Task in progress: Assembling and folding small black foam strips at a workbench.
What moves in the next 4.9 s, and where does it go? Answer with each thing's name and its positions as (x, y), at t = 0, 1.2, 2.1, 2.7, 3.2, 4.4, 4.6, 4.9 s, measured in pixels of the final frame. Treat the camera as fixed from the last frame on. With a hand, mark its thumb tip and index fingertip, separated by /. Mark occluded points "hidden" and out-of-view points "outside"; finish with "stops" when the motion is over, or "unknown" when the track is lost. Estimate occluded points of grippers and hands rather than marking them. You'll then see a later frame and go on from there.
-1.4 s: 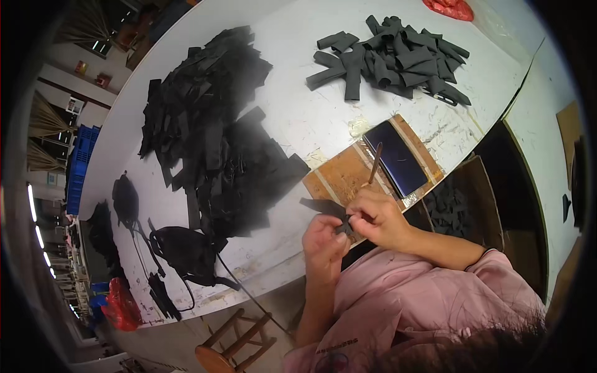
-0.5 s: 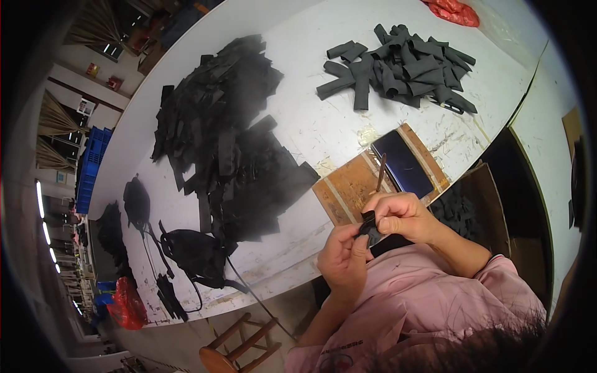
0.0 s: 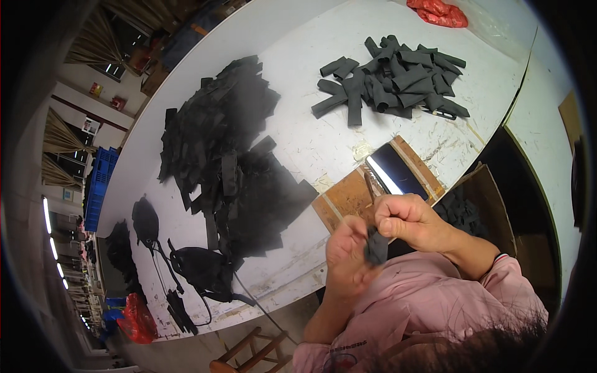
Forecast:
dark gray fabric sleeve: (376, 247) (365, 186) (365, 187) (365, 184) (366, 183) (386, 52) (386, 72) (386, 72)
left hand: (363, 235)/(363, 238) (365, 189)/(361, 173) (381, 184)/(380, 180) (374, 183)/(375, 174) (373, 178)/(371, 174) (329, 194)/(323, 188) (301, 201)/(286, 191) (297, 207)/(293, 205)
right hand: (378, 227)/(381, 233) (374, 170)/(374, 175) (368, 198)/(372, 192) (367, 195)/(375, 191) (370, 196)/(372, 191) (381, 83)/(368, 107) (403, 134)/(393, 151) (373, 225)/(379, 235)

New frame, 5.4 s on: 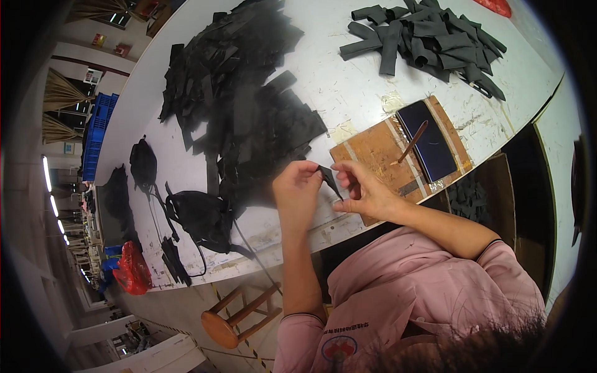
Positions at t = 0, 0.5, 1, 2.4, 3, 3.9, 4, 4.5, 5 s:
dark gray fabric sleeve: (329, 180) (343, 157) (259, 74) (356, 174) (350, 183) (342, 199) stops
black thread snips: (479, 90) (479, 90) (479, 90) (476, 90) (501, 121) (369, 220) (362, 217) (353, 214) (331, 191)
left hand: (320, 172)/(318, 167) (304, 171)/(296, 154) (261, 148)/(246, 136) (327, 171)/(330, 161) (323, 191)/(327, 171) (327, 207)/(326, 206) (326, 206)/(325, 206) (323, 207)/(322, 208) (331, 224)/(331, 223)
right hand: (336, 208)/(335, 169) (325, 163)/(323, 160) (217, 97)/(226, 95) (480, 101)/(480, 96) (503, 125)/(502, 132) (375, 230)/(373, 210) (366, 228)/(365, 208) (355, 223)/(361, 213) (339, 201)/(339, 182)

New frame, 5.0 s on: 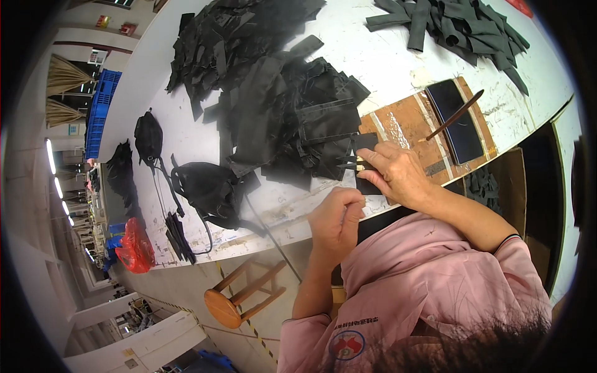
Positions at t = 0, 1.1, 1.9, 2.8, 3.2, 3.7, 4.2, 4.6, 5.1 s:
black thread snips: (358, 163) (334, 145) (344, 168) (372, 174) (374, 172) (386, 178) (407, 180) (419, 180) (430, 177)
left hand: (357, 200)/(358, 199) (422, 200)/(421, 200) (432, 205)/(433, 205) (457, 228)/(454, 225) (464, 238)/(459, 234) (458, 240)/(451, 242) (463, 246)/(461, 242) (463, 245)/(460, 241) (391, 210)/(392, 206)
right hand: (364, 175)/(365, 155) (344, 157)/(344, 136) (358, 176)/(355, 152) (385, 181)/(384, 159) (387, 179)/(387, 159) (398, 186)/(398, 164) (416, 189)/(416, 168) (426, 189)/(429, 169) (431, 189)/(435, 168)

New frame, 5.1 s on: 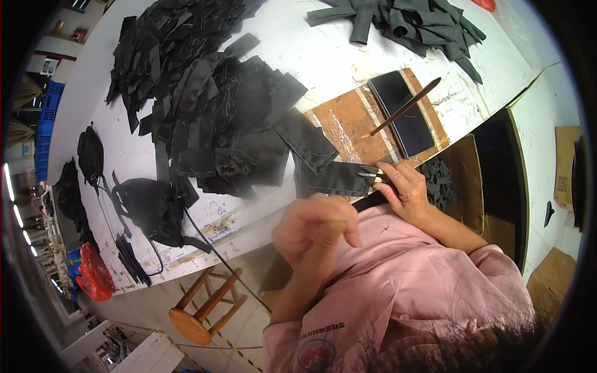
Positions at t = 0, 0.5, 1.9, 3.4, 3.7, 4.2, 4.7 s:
dark gray fabric sleeve: (341, 179) (341, 179) (341, 179) (326, 179) (338, 193) (352, 203) (354, 207)
black thread snips: (377, 175) (381, 172) (444, 137) (461, 94) stops
left hand: (335, 220)/(336, 215) (306, 211)/(307, 213) (308, 241)/(302, 220) (318, 186)/(314, 186) (312, 190)/(314, 184) (324, 199)/(329, 195) (330, 205)/(333, 201)
right hand: (379, 185)/(382, 164) (383, 184)/(386, 163) (441, 142)/(445, 128) (332, 179)/(329, 165) (336, 186)/(335, 180) (347, 188)/(348, 187) (346, 193)/(347, 192)

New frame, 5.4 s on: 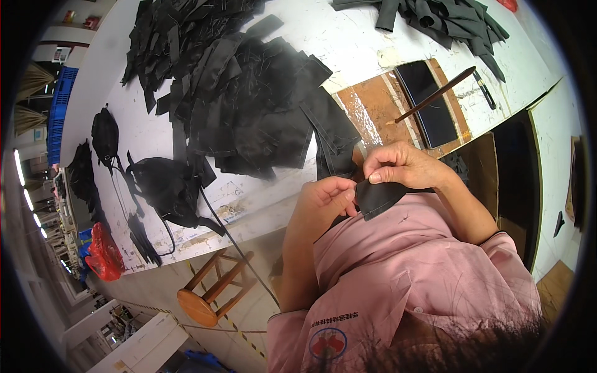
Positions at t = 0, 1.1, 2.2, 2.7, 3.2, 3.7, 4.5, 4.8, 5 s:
dark gray fabric sleeve: (377, 198) (374, 197) (355, 174) (357, 160) (380, 242) (379, 185) (380, 193) (388, 182) (391, 175)
left hand: (352, 192)/(358, 187) (353, 192)/(355, 187) (343, 172)/(338, 169) (347, 168)/(340, 156) (376, 233)/(380, 200) (370, 187)/(367, 170) (373, 198)/(350, 147) (381, 184)/(343, 148) (383, 179)/(369, 158)
right hand: (371, 182)/(372, 181) (367, 181)/(368, 178) (362, 168)/(360, 161) (365, 162)/(363, 164) (387, 201)/(387, 208) (389, 176)/(389, 177) (393, 170)/(389, 178) (403, 164)/(400, 165) (404, 163)/(406, 161)

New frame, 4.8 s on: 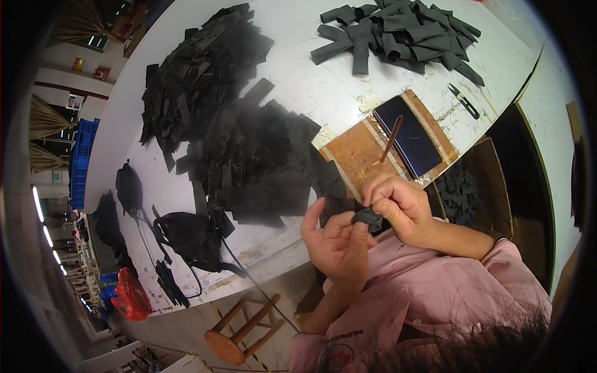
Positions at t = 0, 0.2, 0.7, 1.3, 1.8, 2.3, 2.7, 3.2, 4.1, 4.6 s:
dark gray fabric sleeve: (368, 219) (372, 213) (367, 201) (408, 161) (393, 147) (390, 138) (376, 138) (392, 135) hidden hidden
left hand: (361, 222)/(327, 198) (364, 217)/(350, 202) (360, 210)/(353, 203) (380, 167)/(381, 140) (376, 144)/(365, 118) (383, 132)/(379, 115) (382, 134)/(382, 122) (398, 132)/(397, 118) (323, 185)/(315, 180) (312, 171)/(303, 174)
right hand: (374, 203)/(375, 204) (375, 202)/(379, 199) (373, 200)/(378, 198) (422, 131)/(420, 146) (393, 123)/(394, 143) (390, 129)/(389, 129) (382, 154)/(389, 140) (386, 155)/(390, 147) (431, 20)/(419, 42) (387, 193)/(393, 200)

